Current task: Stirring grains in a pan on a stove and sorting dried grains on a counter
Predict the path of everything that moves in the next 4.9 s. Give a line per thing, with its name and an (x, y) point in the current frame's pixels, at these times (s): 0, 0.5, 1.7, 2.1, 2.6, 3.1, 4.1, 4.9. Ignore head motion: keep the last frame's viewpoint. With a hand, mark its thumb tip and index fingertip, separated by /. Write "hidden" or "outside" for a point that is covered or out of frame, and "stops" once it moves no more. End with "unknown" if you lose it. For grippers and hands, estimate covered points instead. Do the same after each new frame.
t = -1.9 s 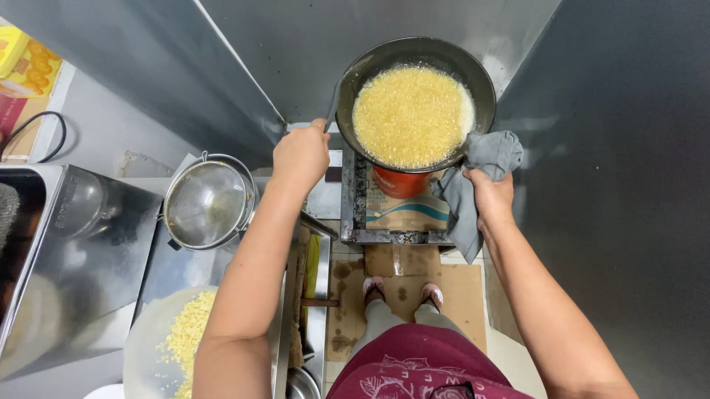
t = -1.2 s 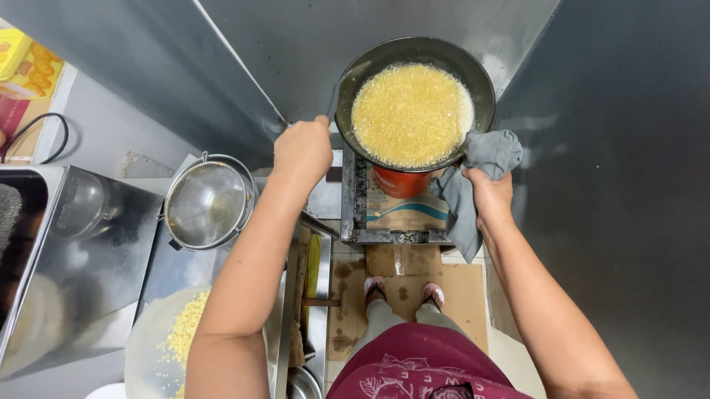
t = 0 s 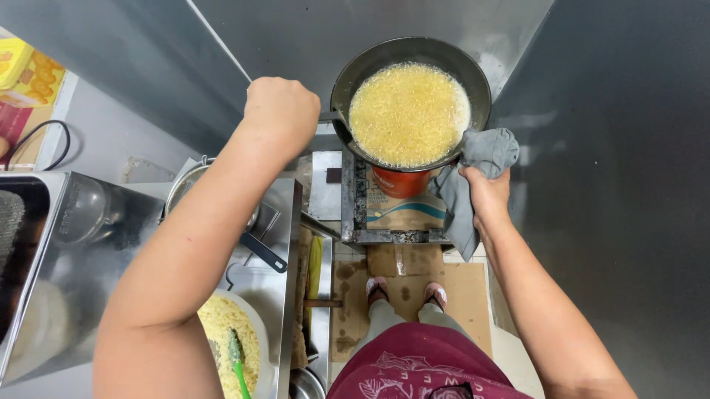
dark slotted spatula: (328, 115) (339, 83) (378, 137) (373, 132) (378, 141) (390, 154) (372, 119) (401, 140)
left hand: (293, 112)/(290, 122) (300, 81)/(309, 92) (366, 170)/(367, 168) (367, 167)/(368, 164) (374, 182)/(372, 176) (384, 194)/(382, 181) (347, 151)/(351, 144) (378, 175)/(383, 165)

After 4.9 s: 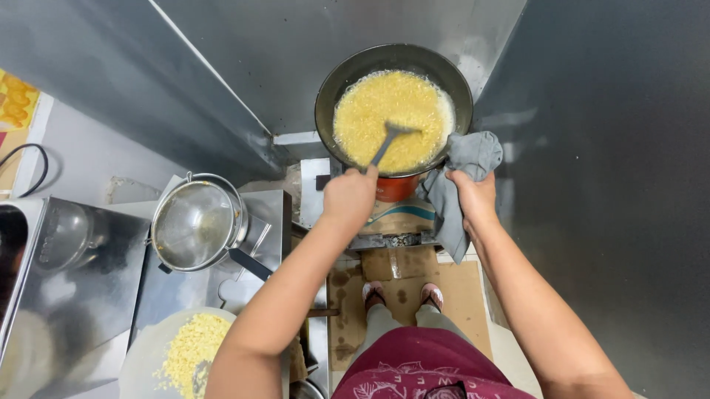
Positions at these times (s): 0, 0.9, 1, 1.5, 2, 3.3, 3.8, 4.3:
dark slotted spatula: (385, 146) (390, 141) (368, 138) (367, 147) (369, 156) (364, 125) (341, 172) (360, 121)
plain gray cloth: (458, 178) (459, 180) (458, 179) (458, 178) (458, 178) (464, 188) (509, 230) (515, 307)
left hand: (365, 182)/(369, 172) (374, 182)/(378, 169) (363, 181)/(364, 175) (364, 189)/(361, 179) (364, 203)/(363, 194) (339, 154)/(342, 146) (306, 196)/(306, 194) (337, 150)/(339, 143)
right hand: (444, 171)/(473, 162) (444, 171)/(476, 163) (445, 171)/(476, 163) (444, 168)/(477, 161) (445, 169)/(477, 162) (452, 165)/(480, 164) (506, 206)/(529, 211) (516, 287)/(528, 285)

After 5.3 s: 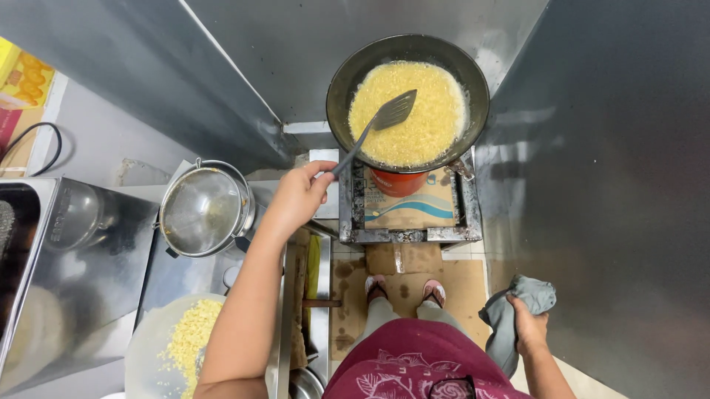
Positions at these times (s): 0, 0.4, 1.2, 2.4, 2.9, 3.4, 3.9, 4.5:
dark slotted spatula: (367, 132) (365, 135) (374, 157) (365, 145) (360, 162) (383, 115) (399, 103) (381, 155)
plain gray cloth: (510, 314) (512, 316) (509, 314) (489, 298) (490, 300) (493, 307) (496, 310) (487, 302)
left hand: (329, 175)/(339, 169) (332, 172)/(341, 168) (345, 176)/(355, 175) (321, 195)/(339, 178) (312, 197)/(336, 182) (347, 147)/(362, 135) (367, 136)/(380, 123) (351, 193)/(358, 179)
right hand: (509, 296)/(536, 309) (512, 299)/(538, 310) (508, 298)/(533, 309) (486, 284)/(495, 285) (488, 286)/(501, 293) (492, 292)/(498, 296) (496, 296)/(506, 302) (485, 288)/(496, 294)

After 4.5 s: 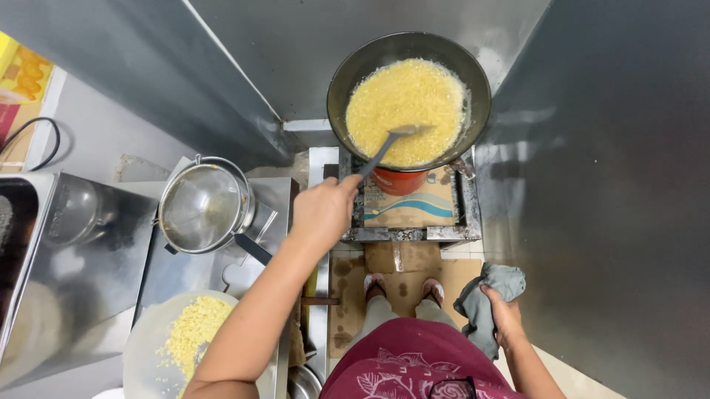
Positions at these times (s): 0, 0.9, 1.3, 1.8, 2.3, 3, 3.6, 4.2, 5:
dark slotted spatula: (382, 152) (360, 140) (237, 224) (206, 240) (192, 289) hidden hidden hidden hidden
plain gray cloth: (486, 300) (469, 282) (439, 271) (418, 258) (377, 276) outside outside outside outside
left hand: (351, 190)/(358, 176) (359, 196)/(359, 180) (245, 232)/(250, 217) (227, 254)/(230, 249) (366, 330)/(326, 322) outside outside outside outside
right hand: (483, 286)/(495, 293) (458, 272)/(472, 269) (421, 262)/(431, 259) (402, 256)/(403, 254) (365, 290)/(361, 297) outside outside outside outside

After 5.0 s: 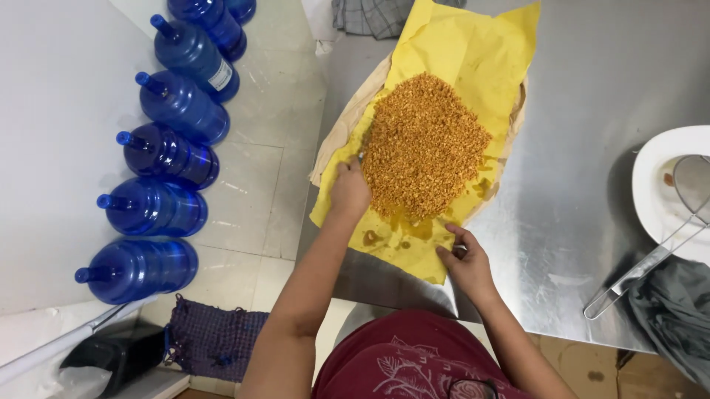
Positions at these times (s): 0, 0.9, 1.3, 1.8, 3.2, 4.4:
green-handled knife: (363, 153) (398, 144) (353, 148) (347, 141) (368, 165) (374, 200)
left hand: (356, 185)/(354, 163) (385, 178)/(388, 157) (341, 174)/(327, 168) (346, 182)/(339, 184) (366, 214)/(355, 213) (363, 219)/(354, 222)
right hand: (441, 252)/(449, 230) (440, 253)/(447, 232) (450, 225)/(460, 207) (445, 210)/(468, 180) (436, 241)/(449, 206) (461, 178)/(464, 161)

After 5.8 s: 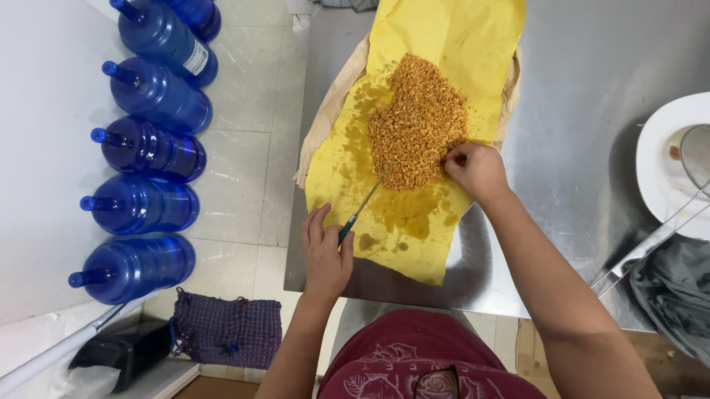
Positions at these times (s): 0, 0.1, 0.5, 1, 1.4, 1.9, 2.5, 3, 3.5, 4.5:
green-handled knife: (361, 207) (362, 207) (370, 201) (372, 198) (373, 201) (377, 195) (362, 160) (395, 183) (441, 170) (532, 240)
left hand: (351, 232)/(344, 233) (352, 233)/(344, 233) (358, 228)/(349, 228) (358, 226)/(351, 228) (360, 226)/(353, 229) (361, 223)/(354, 225) (349, 187)/(342, 190) (375, 208)/(368, 209) (419, 193)/(411, 188) (502, 266)/(509, 249)
right hand: (446, 162)/(448, 159) (450, 162)/(452, 158) (453, 163)/(448, 155) (452, 162)/(453, 149) (455, 167)/(456, 155) (450, 174)/(452, 162) (455, 151)/(454, 138) (442, 223)/(477, 198) (426, 256)/(449, 223) (658, 319)/(703, 285)

